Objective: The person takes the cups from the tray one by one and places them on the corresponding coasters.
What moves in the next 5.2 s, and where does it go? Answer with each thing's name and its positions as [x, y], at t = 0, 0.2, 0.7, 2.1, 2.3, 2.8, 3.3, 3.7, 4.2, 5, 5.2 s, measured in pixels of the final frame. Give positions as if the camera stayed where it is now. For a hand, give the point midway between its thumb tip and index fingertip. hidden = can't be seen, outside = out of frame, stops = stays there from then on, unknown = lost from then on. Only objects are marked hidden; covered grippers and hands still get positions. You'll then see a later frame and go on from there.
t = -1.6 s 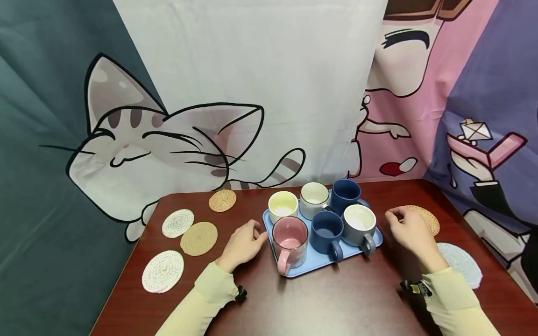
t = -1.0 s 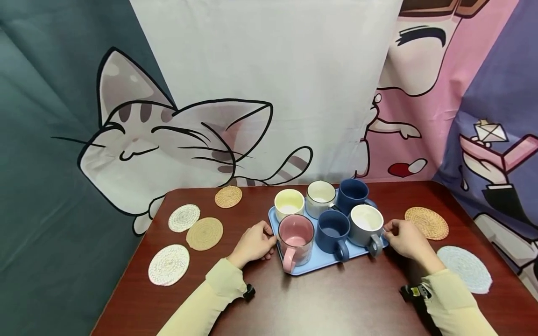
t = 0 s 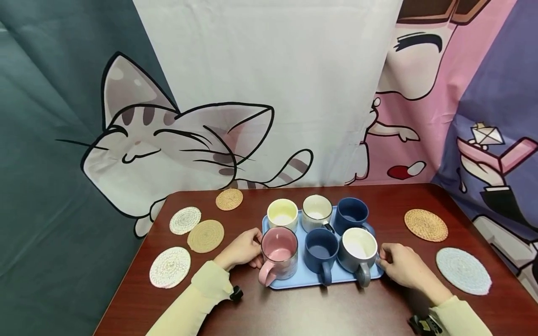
blue tray with cups: [321, 249] [319, 254] [313, 264] stops
large orange woven coaster: [426, 225] [426, 225] [426, 225] [426, 225] [426, 225] [423, 224] [418, 222] [396, 215] [370, 210] [345, 205] [344, 205]
left hand: [262, 248] [259, 252] [251, 260] stops
right hand: [382, 264] [381, 272] [376, 289] [385, 247] [394, 237] [413, 226] [412, 227] [391, 221] [366, 218] [340, 215] [339, 216]

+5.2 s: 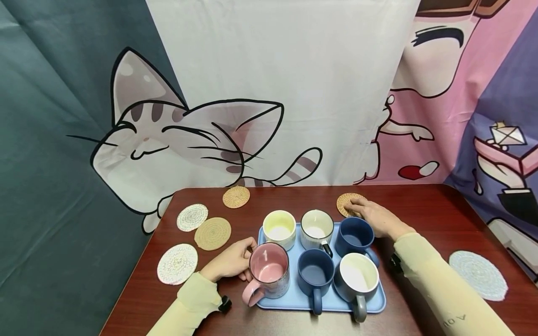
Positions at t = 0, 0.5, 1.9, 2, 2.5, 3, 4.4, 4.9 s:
light blue coaster: [478, 275] [478, 275] [478, 275] [478, 275] [478, 275] [472, 272] [439, 246] [416, 228]
right hand: [348, 216] [349, 215] [422, 233] [429, 238] [452, 259] [465, 269] [429, 248] [407, 231]

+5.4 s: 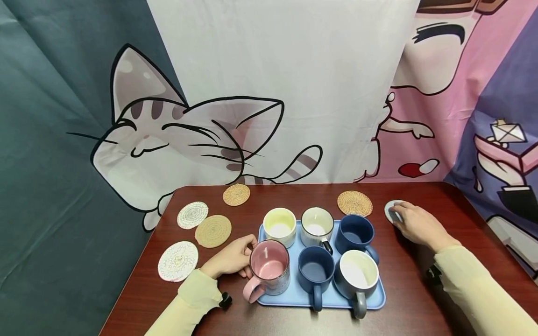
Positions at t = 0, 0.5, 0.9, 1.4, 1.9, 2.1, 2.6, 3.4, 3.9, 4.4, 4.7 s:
light blue coaster: [403, 214] [396, 209] stops
right hand: [394, 217] [387, 212] [385, 209] [383, 209] [384, 209] [384, 210] [385, 210] [390, 249] [383, 266] [380, 272] [379, 272]

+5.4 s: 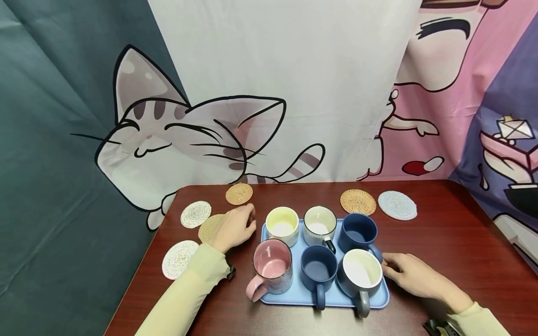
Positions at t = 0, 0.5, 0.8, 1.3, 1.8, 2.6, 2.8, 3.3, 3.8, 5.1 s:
small orange woven coaster: [239, 193] [239, 193] [239, 193] [241, 195] [255, 198] [276, 200] stops
left hand: [251, 220] [249, 202] [247, 198] [248, 202] [257, 205] [277, 211] [280, 213] [281, 213] [276, 210] [233, 227]

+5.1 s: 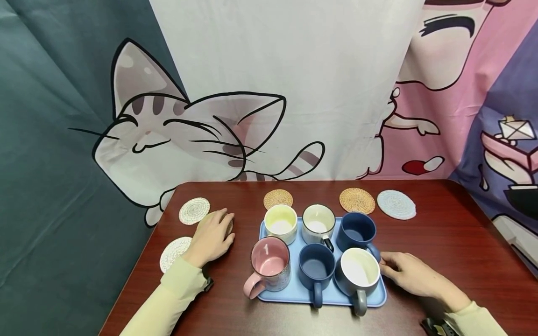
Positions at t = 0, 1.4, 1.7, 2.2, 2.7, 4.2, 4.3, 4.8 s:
small orange woven coaster: [278, 200] [278, 200] [278, 200] [278, 200] [281, 200] [294, 199] stops
tan round coaster: hidden [227, 220] [237, 215] [245, 208] [251, 203] [263, 202] stops
left hand: [231, 224] [231, 224] [240, 219] [249, 212] [254, 206] [268, 204] stops

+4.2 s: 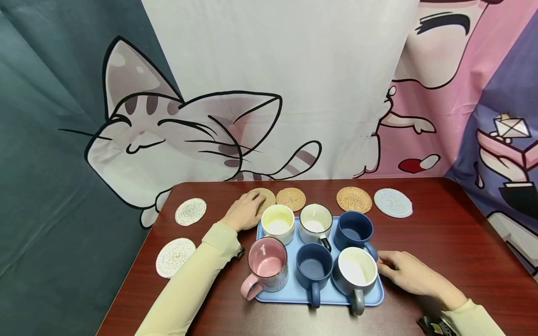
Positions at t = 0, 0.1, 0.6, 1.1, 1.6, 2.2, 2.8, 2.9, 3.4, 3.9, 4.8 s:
small white woven coaster: [190, 212] [190, 212] [190, 212] [190, 212] [190, 212] [191, 211] [192, 211] [192, 211] [198, 210] [208, 208] [225, 205]
left hand: [265, 204] [264, 204] [263, 205] [251, 204] [224, 204] [203, 209] [195, 211] [195, 212] [201, 212] [210, 209] [228, 207]

